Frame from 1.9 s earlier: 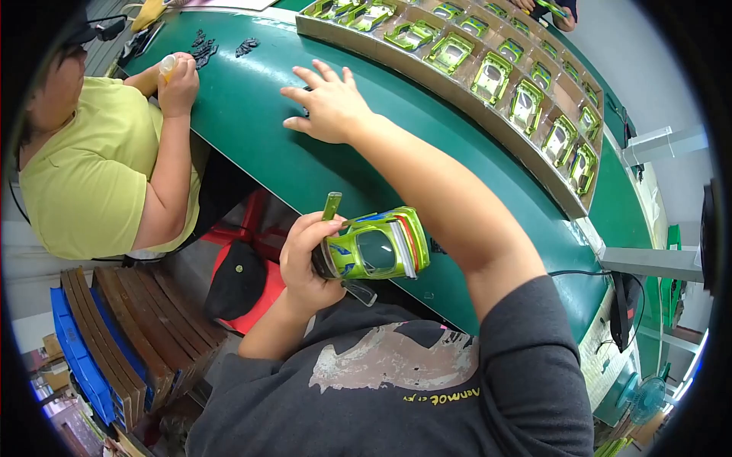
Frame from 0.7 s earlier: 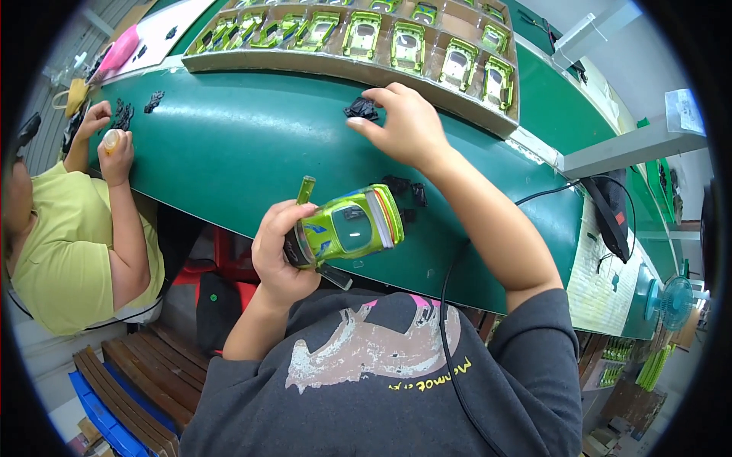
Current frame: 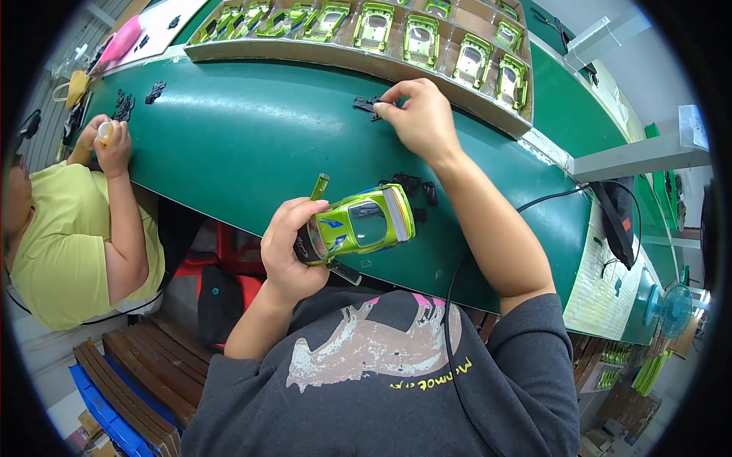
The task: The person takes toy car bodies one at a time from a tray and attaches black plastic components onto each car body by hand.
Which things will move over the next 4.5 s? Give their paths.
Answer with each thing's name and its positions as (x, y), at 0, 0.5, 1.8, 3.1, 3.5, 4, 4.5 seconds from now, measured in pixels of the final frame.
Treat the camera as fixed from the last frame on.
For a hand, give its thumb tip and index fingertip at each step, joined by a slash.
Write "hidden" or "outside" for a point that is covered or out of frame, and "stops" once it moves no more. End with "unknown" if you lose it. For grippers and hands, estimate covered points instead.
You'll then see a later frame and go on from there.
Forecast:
green toy car body: (357, 226) (418, 258) (444, 282) (412, 181) (412, 190) (415, 190) (430, 281)
black plastic door panel: (382, 105) (443, 204) (454, 236) (357, 178) (378, 196) (403, 217) (425, 237)
left hand: (319, 235)/(321, 203) (390, 250)/(395, 210) (417, 279)/(432, 232) (374, 192)/(401, 202) (376, 196)/(409, 212) (378, 222)/(401, 220) (392, 277)/(411, 225)
right hand: (376, 105)/(387, 98) (451, 212)/(454, 195) (435, 251)/(440, 235) (437, 227)/(437, 215) (425, 234)/(425, 219) (449, 206)/(454, 173) (431, 244)/(429, 229)

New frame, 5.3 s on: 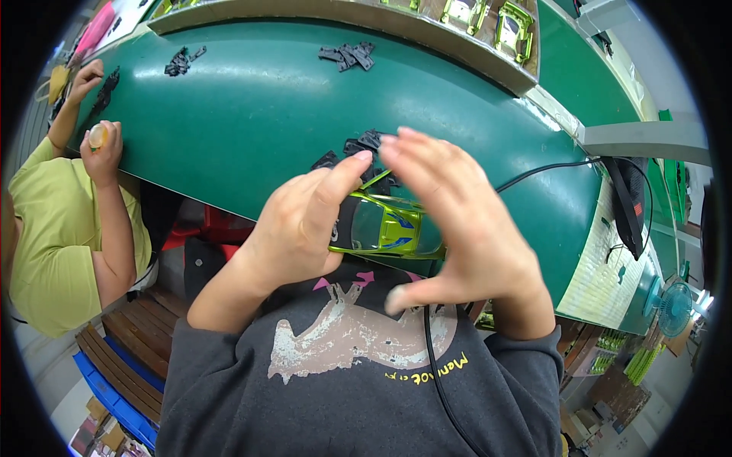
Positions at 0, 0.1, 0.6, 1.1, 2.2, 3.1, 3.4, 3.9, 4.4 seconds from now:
green toy car body: (387, 226) (380, 222) (409, 113) outside outside hidden hidden hidden hidden
green toy car body: hidden hidden outside hidden (480, 74) (418, 267) (414, 271) (380, 178) (346, 161)
left hand: (346, 224)/(366, 154) (341, 219)/(366, 150) (355, 142)/(360, 101) outside (426, 113)/(395, 86) (334, 241)/(389, 169) (342, 251)/(395, 178) (326, 202)/(332, 157) (296, 185)/(294, 144)
right hand: (390, 294)/(386, 155) (392, 250)/(378, 155) (438, 183)/(512, 73) (456, 129)/(490, 85) (402, 157)/(446, 88) (396, 235)/(380, 212) (397, 236)/(399, 225) (386, 235)/(384, 212) (350, 242)/(353, 210)

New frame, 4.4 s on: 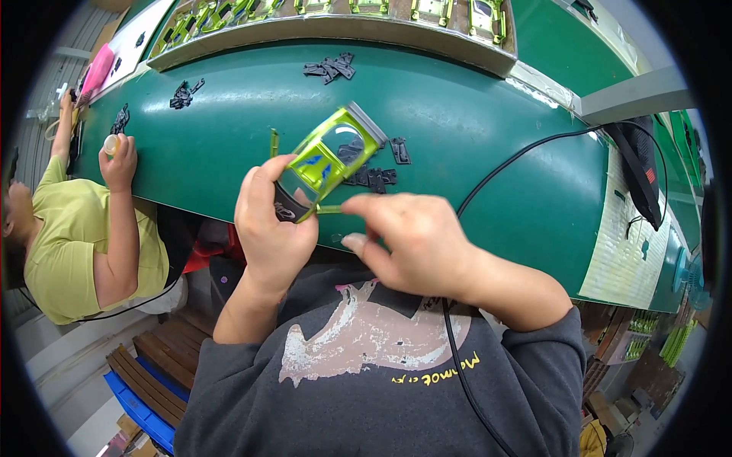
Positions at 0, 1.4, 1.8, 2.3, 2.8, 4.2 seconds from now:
green toy car body: (326, 163) (351, 139) (355, 143) (357, 146) (358, 140) (333, 138)
black plastic door panel: hidden (366, 189) (367, 194) (375, 200) (373, 198) (378, 204)
left hand: (297, 194)/(288, 156) (323, 179)/(318, 137) (325, 177)/(320, 140) (329, 180)/(327, 143) (341, 182)/(332, 133) (353, 208)/(357, 194)
right hand: (352, 242)/(350, 211) (386, 192)/(375, 178) (387, 195)/(375, 181) (385, 216)/(365, 193) (374, 205)/(372, 187) (382, 212)/(387, 195)

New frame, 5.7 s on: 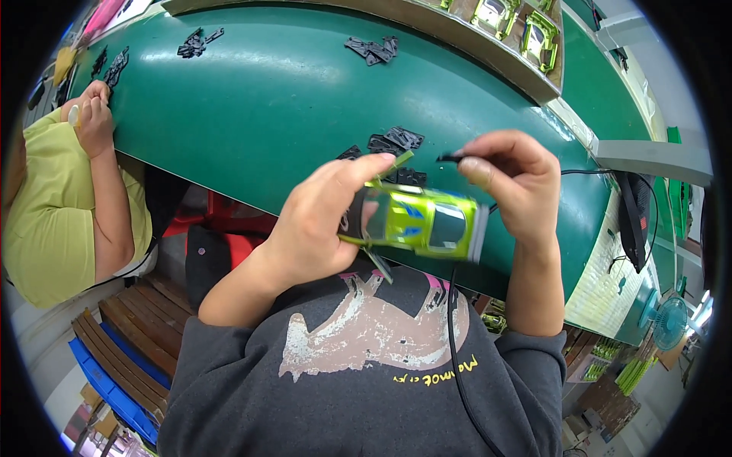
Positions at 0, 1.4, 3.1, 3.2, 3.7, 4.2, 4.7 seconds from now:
green toy car body: (412, 219) (432, 274) (423, 283) (423, 283) (426, 281) (398, 181) (395, 147)
black plastic door panel: (380, 265) (399, 305) (388, 318) (388, 318) (392, 316) hidden hidden
black plastic door panel: (451, 158) (460, 213) (425, 223) (426, 223) (429, 222) (389, 177) (343, 131)
left hand: (370, 206)/(391, 159) (400, 256)/(445, 200) (373, 262)/(410, 237) (373, 263)/(409, 237) (387, 273)/(414, 242) (370, 215)/(384, 182) (368, 160)/(402, 176)
right hand: (460, 167)/(461, 151) (433, 226)/(441, 210) (431, 225)/(431, 211) (431, 225)/(431, 211) (426, 235)/(421, 215) (441, 204)/(443, 178) (428, 206)/(427, 186)

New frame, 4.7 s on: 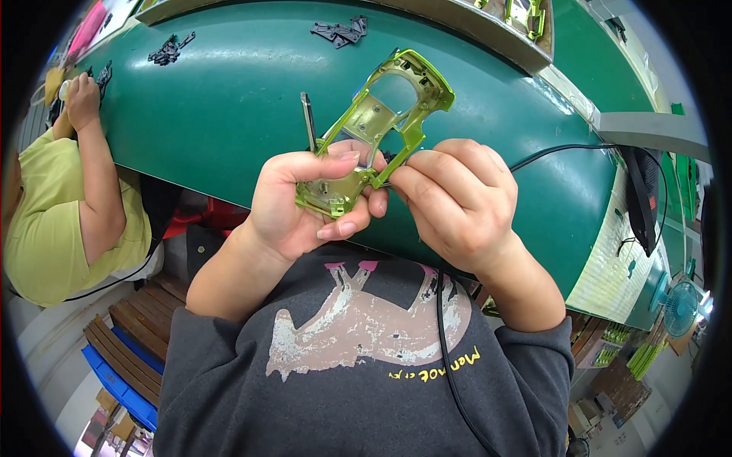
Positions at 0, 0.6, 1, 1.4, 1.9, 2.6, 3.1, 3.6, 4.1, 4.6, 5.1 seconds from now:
green toy car body: (373, 131) (351, 123) (403, 259) (393, 267) (391, 224) (408, 155) outside outside outside hidden hidden
green toy car body: hidden hidden hidden hidden hidden hidden outside outside outside (414, 216) (415, 248)
black plastic door panel: hidden (387, 167) (361, 298) (350, 303) (358, 273) hidden hidden hidden hidden hidden hidden
black plastic door panel: (308, 120) (278, 122) (415, 190) (391, 209) (383, 169) hidden hidden hidden hidden hidden hidden
left hand: (336, 148)/(376, 162) (316, 147)/(361, 153) (362, 245)/(386, 196) (356, 253)/(391, 186) (351, 223)/(369, 141) (328, 149)/(353, 101) outside outside (406, 2)/outside (309, 185)/(365, 110) (329, 220)/(401, 147)
right hand: (408, 192)/(403, 170) (432, 150)/(431, 119) (410, 203)/(401, 181) (404, 213)/(404, 199) (402, 286)/(404, 125) (412, 196)/(451, 83) (446, 109)/(483, 65) (443, 111)/(469, 74) (416, 124)/(469, 60) (395, 208)/(368, 156) (407, 219)/(393, 198)

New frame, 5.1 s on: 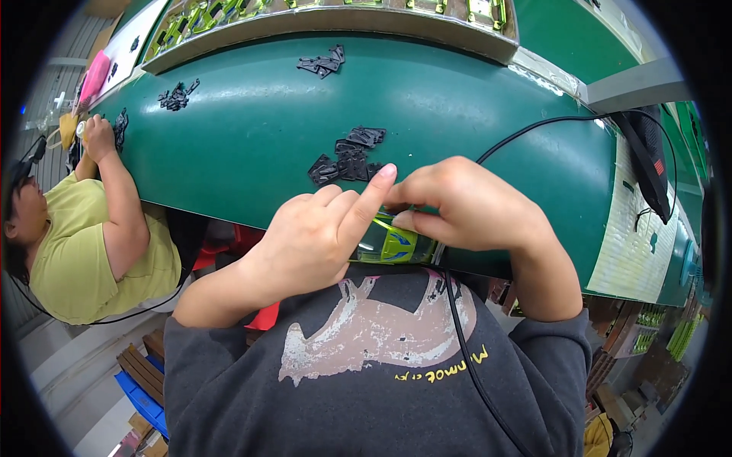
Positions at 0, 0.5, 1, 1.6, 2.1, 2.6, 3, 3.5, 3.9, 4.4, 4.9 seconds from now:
green toy car body: (391, 240) (393, 221) (329, 146) (276, 138) (279, 144) (310, 127) (318, 123) (334, 131) (346, 134) (351, 135) (351, 119)
black plastic door panel: hidden hidden hidden (366, 143) (404, 127) (385, 152) (379, 146) (366, 180) (379, 187) (373, 194) hidden
left hand: (337, 234)/(384, 157) (342, 233)/(374, 173) (302, 182)/(302, 139) (273, 169)/(251, 135) (288, 178)/(261, 142) (315, 164)/(295, 124) (319, 163)/(300, 124) (325, 172)/(320, 123) (330, 175)/(326, 125) (342, 177)/(337, 124) (365, 182)/(375, 143)
right hand: (405, 223)/(390, 205) (418, 165)/(418, 143) (371, 231)/(362, 199) (365, 148)/(369, 130) (396, 130)/(385, 106) (393, 139)/(380, 137) (389, 142)/(378, 137) (377, 176)/(368, 165) (377, 203)/(370, 178) (375, 201)/(371, 182) (392, 183)/(384, 168)

